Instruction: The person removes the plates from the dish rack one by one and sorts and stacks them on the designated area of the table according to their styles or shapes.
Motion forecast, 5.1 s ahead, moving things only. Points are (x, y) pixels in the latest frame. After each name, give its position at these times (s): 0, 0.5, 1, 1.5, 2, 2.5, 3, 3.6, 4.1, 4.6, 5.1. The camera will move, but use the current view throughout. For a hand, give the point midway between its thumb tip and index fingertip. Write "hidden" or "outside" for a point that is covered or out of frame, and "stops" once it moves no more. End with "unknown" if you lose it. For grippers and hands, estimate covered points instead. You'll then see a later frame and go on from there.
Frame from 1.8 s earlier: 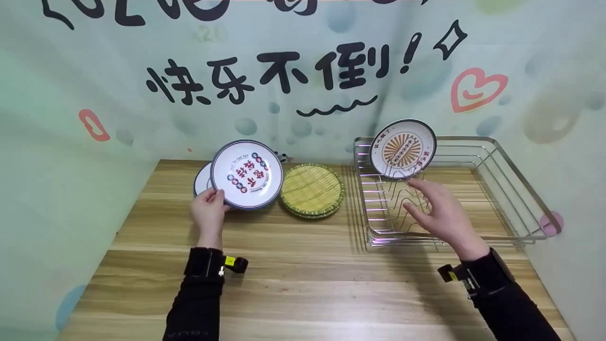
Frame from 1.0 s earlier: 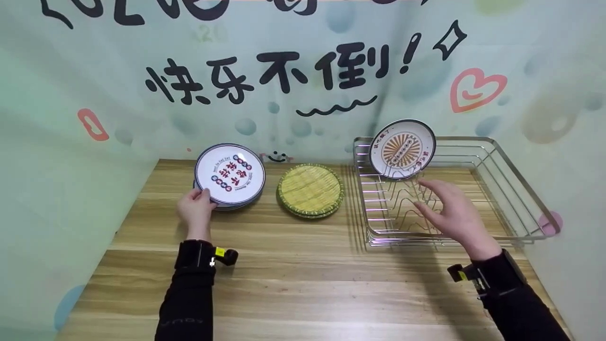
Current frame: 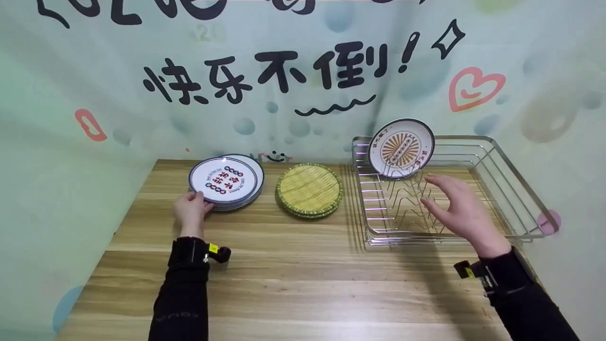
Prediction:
left hand: (199, 186) (201, 187) (200, 183) (208, 180) (224, 185) (247, 190) (267, 198) (291, 208) (306, 211) (318, 209) (321, 211)
right hand: (423, 182) (425, 180) (423, 165) (424, 150) (421, 142) (416, 138) (411, 134) (404, 129) (403, 125) (401, 123) (407, 121)

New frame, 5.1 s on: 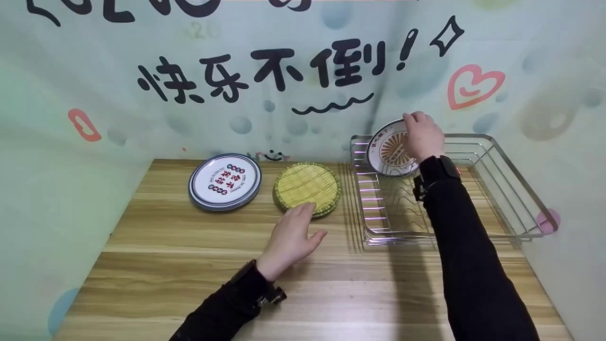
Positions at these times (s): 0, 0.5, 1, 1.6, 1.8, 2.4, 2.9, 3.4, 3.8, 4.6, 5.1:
white plate with orange sunburst pattern: (398, 149) (398, 151) (398, 136) (389, 121) (381, 123) (365, 135) (349, 147) (338, 159) (333, 161) (321, 168) (302, 167)
left hand: (319, 211) (323, 208) (322, 202) (318, 191) (317, 186) (312, 176) (308, 171) (301, 169) (294, 170) (281, 175) (265, 176)
right hand: (405, 119) (408, 121) (412, 106) (411, 87) (405, 88) (391, 101) (377, 112) (368, 125) (363, 129) (353, 142) (358, 154)

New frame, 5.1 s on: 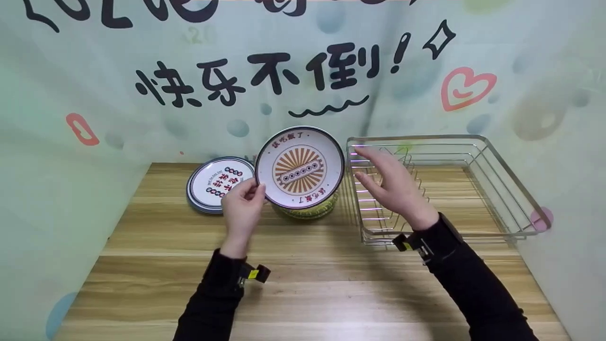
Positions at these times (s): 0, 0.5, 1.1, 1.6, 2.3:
white plate with orange sunburst pattern: (299, 169) (278, 170) (258, 171) (238, 174) (221, 176)
left hand: (263, 178) (245, 182) (227, 185) (212, 188) (200, 189)
right hand: (354, 155) (361, 167) (369, 179) (377, 186) (383, 190)

